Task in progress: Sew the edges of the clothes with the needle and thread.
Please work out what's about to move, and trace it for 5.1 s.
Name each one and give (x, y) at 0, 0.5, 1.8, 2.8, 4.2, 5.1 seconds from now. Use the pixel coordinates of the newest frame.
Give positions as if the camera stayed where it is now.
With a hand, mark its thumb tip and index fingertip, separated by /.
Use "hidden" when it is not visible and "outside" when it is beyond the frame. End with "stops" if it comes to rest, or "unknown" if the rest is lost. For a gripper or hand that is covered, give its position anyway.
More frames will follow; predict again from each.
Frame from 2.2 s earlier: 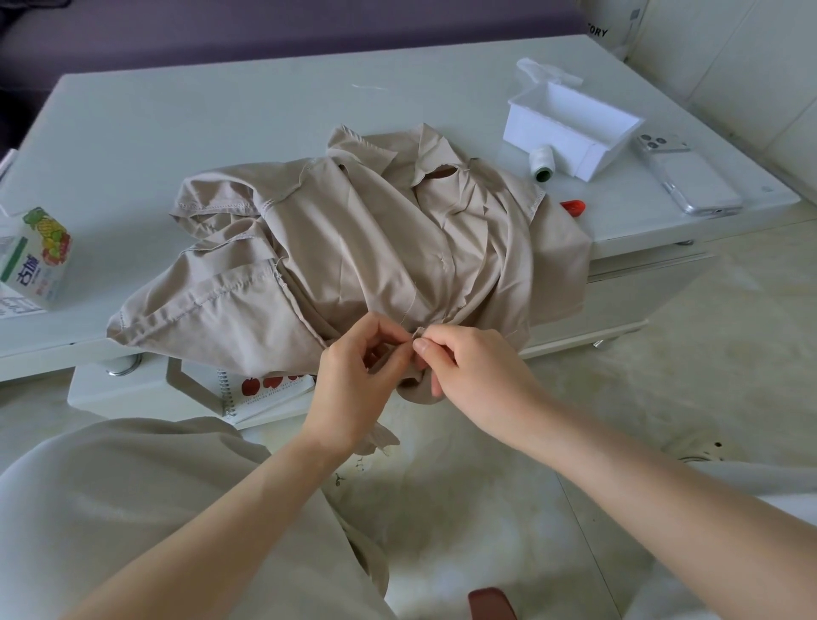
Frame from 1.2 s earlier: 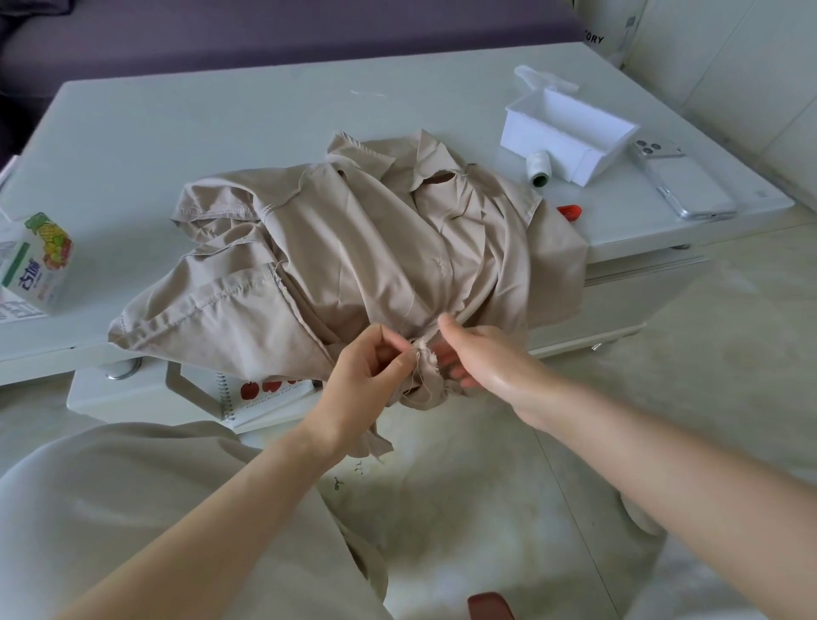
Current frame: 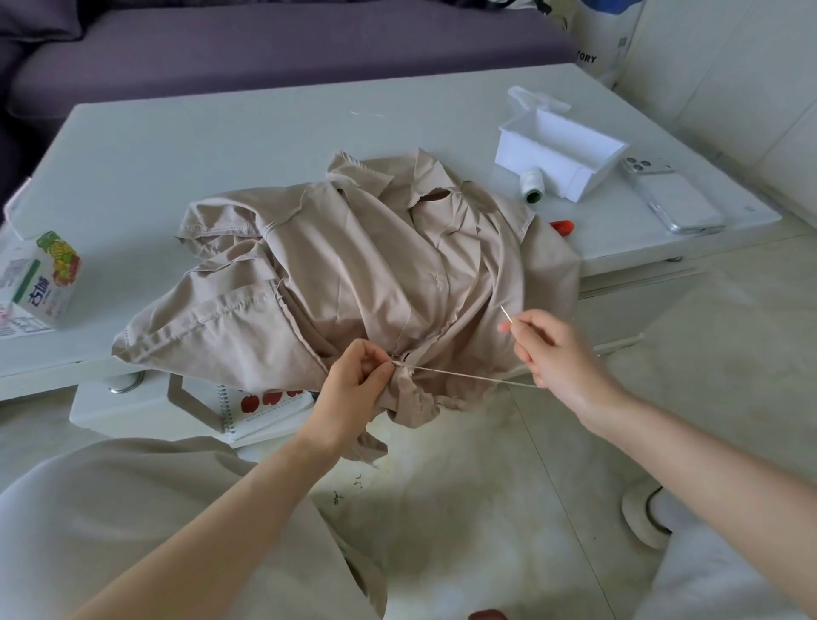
beige shirt: (364, 284) (362, 286) (342, 288) (337, 258) (335, 255) (317, 250)
sewing needle with white thread: (507, 316) (471, 294) (375, 110) (343, 133) (357, 89) (378, 127)
left hand: (391, 362)/(394, 367) (371, 302)/(377, 311) (364, 224)/(405, 219) (325, 125)/(340, 136) (324, 180)/(333, 176) (319, 181)/(322, 186)
right hand: (513, 320)/(498, 330) (484, 295)/(469, 311) (374, 110)/(363, 122) (359, 148)/(343, 150) (355, 107)/(337, 104) (379, 135)/(361, 134)

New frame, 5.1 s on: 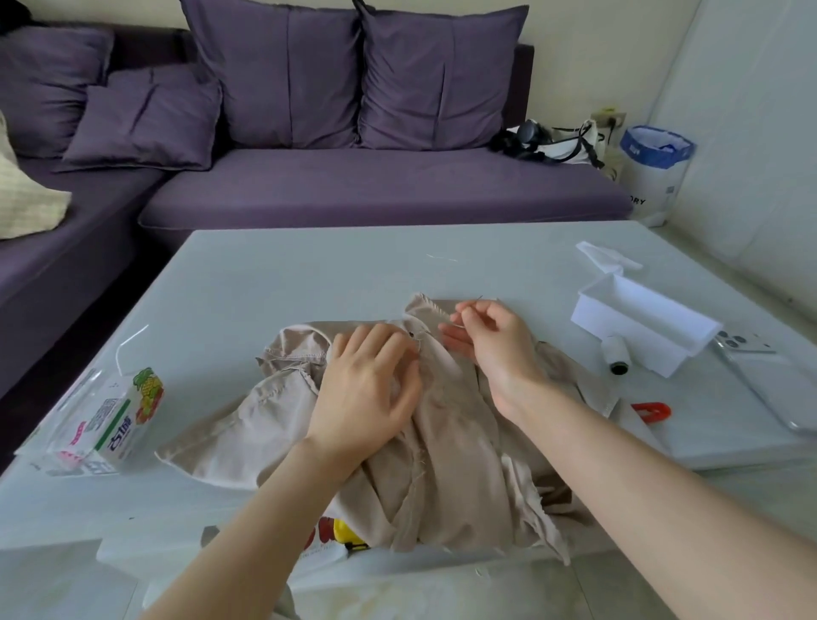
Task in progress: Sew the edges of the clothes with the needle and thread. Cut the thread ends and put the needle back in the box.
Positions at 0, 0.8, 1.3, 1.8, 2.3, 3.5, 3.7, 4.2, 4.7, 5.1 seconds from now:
beige shirt: (402, 435) (405, 428) (405, 426) (413, 428) (406, 424) (436, 433) (434, 439) stops
sewing needle with white thread: (470, 304) (482, 292) (552, 320) (552, 348) (467, 372) (491, 388) (495, 390) hidden hidden hidden
red thread snips: (650, 412) (650, 412) (650, 412) (650, 412) hidden (688, 423) (672, 405) (548, 428) (546, 443) (535, 434)
left hand: (411, 359)/(410, 358) (419, 339)/(417, 341) (411, 348)/(408, 351) (436, 355)/(437, 365) (464, 367)/(469, 379) (489, 384)/(494, 396) (496, 388)/(502, 398) (499, 385)/(502, 399) (505, 387)/(512, 402) (494, 394)/(509, 400)
right hand: (469, 309)/(454, 311) (471, 300)/(457, 300) (546, 324)/(538, 317) (559, 353)/(548, 349) (615, 376)/(600, 358) (705, 440)/(690, 426) (660, 407)/(641, 400) (534, 415)/(526, 439) (526, 418)/(513, 440) (522, 416)/(507, 443)

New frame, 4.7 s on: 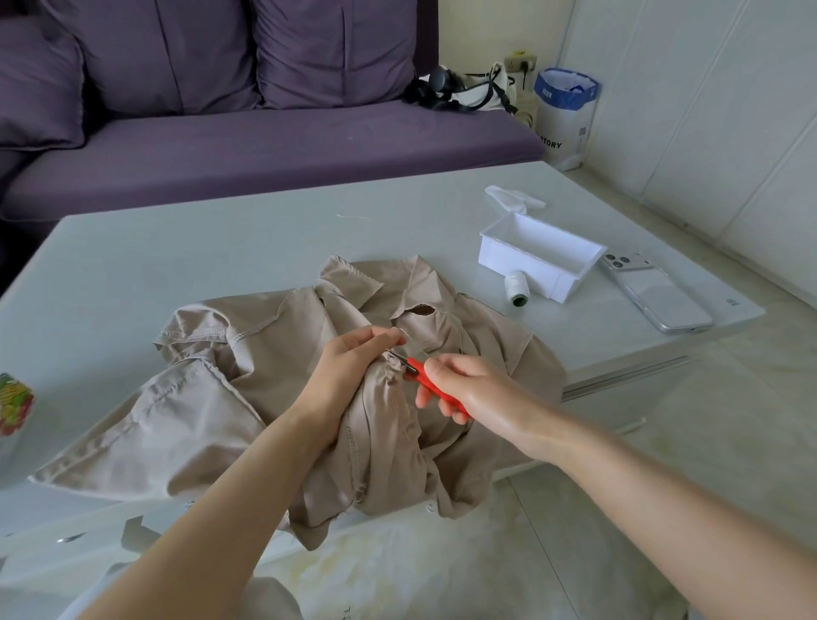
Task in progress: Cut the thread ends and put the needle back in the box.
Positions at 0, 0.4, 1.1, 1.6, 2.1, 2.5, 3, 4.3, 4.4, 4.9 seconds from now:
beige shirt: (332, 396) (330, 394) (330, 392) (321, 390) (328, 392) (327, 393) (335, 373) (364, 354) stops
sewing needle with white thread: hidden hidden (428, 346) (455, 331) (472, 327) (472, 372) hidden (570, 264) (578, 266) (580, 286)
red thread snips: (423, 375) (415, 368) (470, 339) (491, 319) (505, 325) (505, 357) (480, 367) (605, 267) (617, 271) (645, 288)
left hand: (401, 332)/(411, 345) (393, 340)/(406, 344) (426, 342)/(430, 359) (451, 374)/(446, 374) (365, 329)/(387, 330) (398, 352)/(389, 351) (370, 292)/(369, 303) (484, 268)/(477, 261) (515, 278)/(500, 267) (527, 280)/(509, 299)
right hand: (420, 357)/(408, 380) (417, 356)/(406, 384) (430, 344)/(429, 346) (460, 323)/(453, 343) (478, 338)/(477, 346) (479, 378)/(480, 375) (463, 386)/(482, 398) (557, 283)/(558, 286) (569, 285)/(569, 287) (595, 308)/(587, 306)

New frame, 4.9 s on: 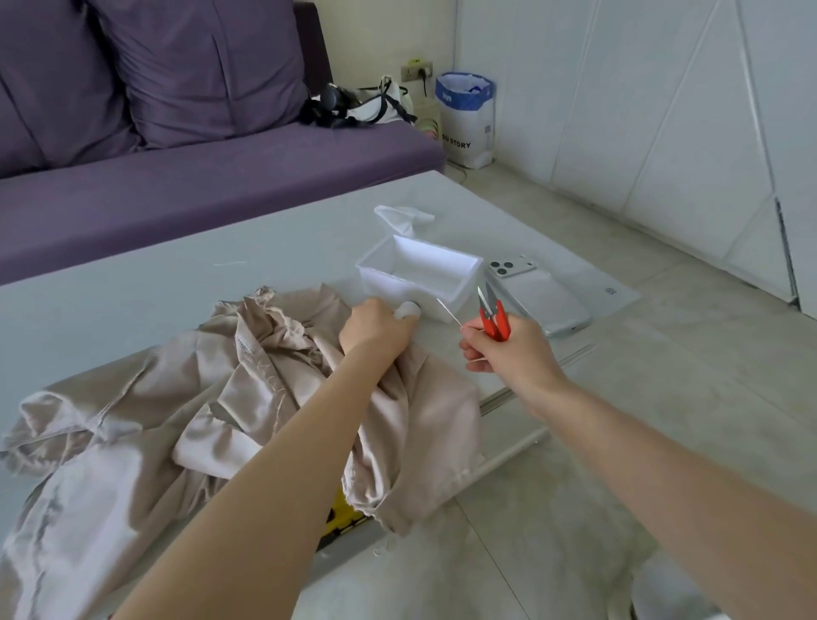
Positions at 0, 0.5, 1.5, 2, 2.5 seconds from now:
sewing needle with white thread: (449, 312) (442, 338) (464, 321) (446, 244) (433, 185)
red thread snips: (493, 316) (479, 332) (510, 311) (485, 246) (465, 190)
white thread spool: (407, 313) (407, 330) (397, 327) (439, 251) (434, 203)
left hand: (407, 310)/(393, 332) (405, 332)/(389, 319) (398, 331)/(383, 307) (435, 260)/(425, 238) (406, 277)/(411, 275)
right hand: (468, 333)/(460, 332) (459, 339)/(455, 351) (474, 317)/(475, 316) (448, 229)/(448, 257) (439, 186)/(450, 197)

